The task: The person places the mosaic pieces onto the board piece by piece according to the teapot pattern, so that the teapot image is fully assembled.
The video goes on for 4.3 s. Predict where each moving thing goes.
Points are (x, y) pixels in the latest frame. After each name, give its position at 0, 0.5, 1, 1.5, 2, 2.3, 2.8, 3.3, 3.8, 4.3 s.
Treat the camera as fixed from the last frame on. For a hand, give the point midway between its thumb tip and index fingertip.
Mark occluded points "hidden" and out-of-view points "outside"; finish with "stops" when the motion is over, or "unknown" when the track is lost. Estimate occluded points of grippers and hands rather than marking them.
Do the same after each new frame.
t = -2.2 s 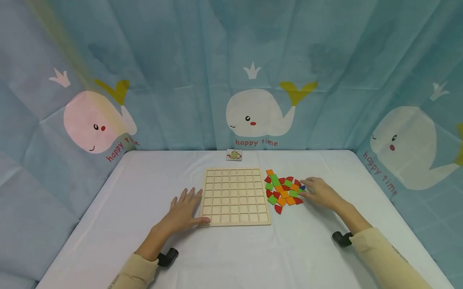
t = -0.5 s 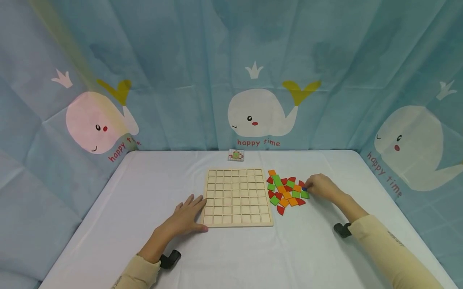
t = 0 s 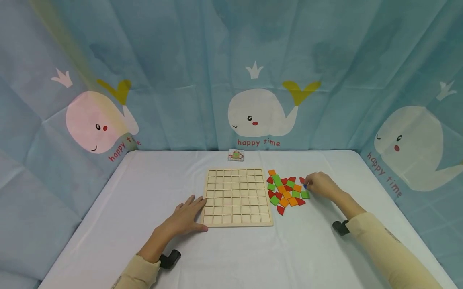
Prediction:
blue semicircle mosaic piece: (306, 186) (307, 186) (306, 186) (301, 183) (284, 173) (272, 171) (255, 170) (240, 171) (233, 172) (233, 173)
right hand: (304, 188) (303, 187) (303, 189) (297, 186) (279, 177) (268, 173) (251, 171) (235, 172) (229, 175) (230, 174)

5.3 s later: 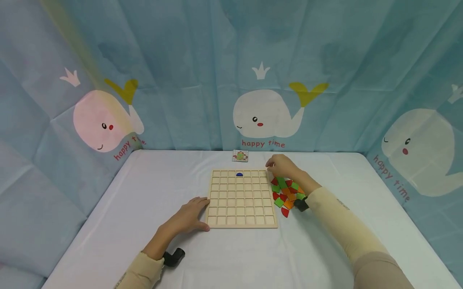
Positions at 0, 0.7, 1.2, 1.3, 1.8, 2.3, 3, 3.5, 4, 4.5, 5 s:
red quarter-circle mosaic piece: hidden (297, 180) (298, 179) (298, 179) (299, 179) (298, 178) (287, 173) (273, 174) (256, 171) (245, 171) (234, 176)
right hand: (263, 169) (291, 180) (295, 181) (296, 180) (295, 182) (295, 180) (282, 176) (268, 176) (252, 173) (240, 173) (229, 179)

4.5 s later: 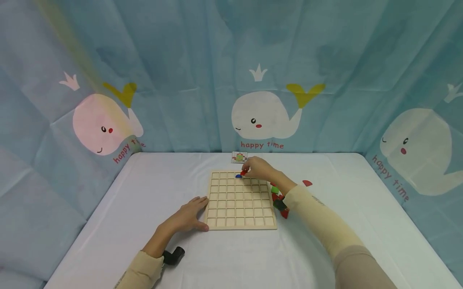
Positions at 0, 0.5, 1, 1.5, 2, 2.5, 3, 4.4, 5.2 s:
red quarter-circle mosaic piece: (244, 173) (234, 177) (231, 181) stops
orange square mosaic piece: (276, 175) (276, 175) (276, 175) (276, 175) (276, 175) hidden hidden (272, 173) (243, 177)
right hand: (239, 175) (228, 180) (226, 183) (226, 184) (226, 181) (240, 173) (259, 169) (266, 175) (237, 181)

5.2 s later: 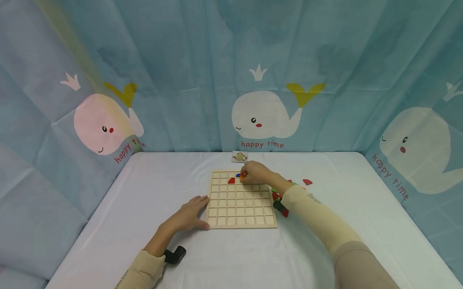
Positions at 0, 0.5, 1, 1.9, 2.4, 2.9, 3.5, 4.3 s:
red quarter-circle mosaic piece: (307, 181) (307, 181) (307, 181) (307, 180) (307, 179) (308, 179) (301, 175) (278, 172)
right hand: (237, 180) (233, 182) (241, 176) (293, 178) (302, 184) (303, 184) (295, 180) (272, 176)

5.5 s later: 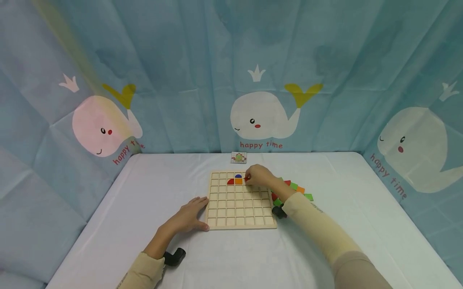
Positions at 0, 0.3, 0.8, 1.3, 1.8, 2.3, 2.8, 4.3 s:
green square mosaic piece: (279, 180) (279, 180) (279, 180) (279, 180) (279, 179) (279, 177) (280, 177) (240, 182)
right hand: (241, 183) (240, 183) (242, 179) (266, 175) (273, 179) (276, 178) (276, 178) (236, 183)

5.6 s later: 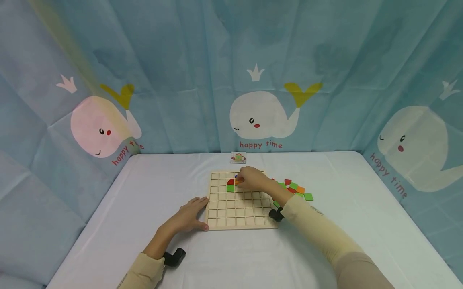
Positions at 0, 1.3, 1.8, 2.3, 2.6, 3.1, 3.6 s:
right hand: (233, 185) (296, 194) (305, 200) stops

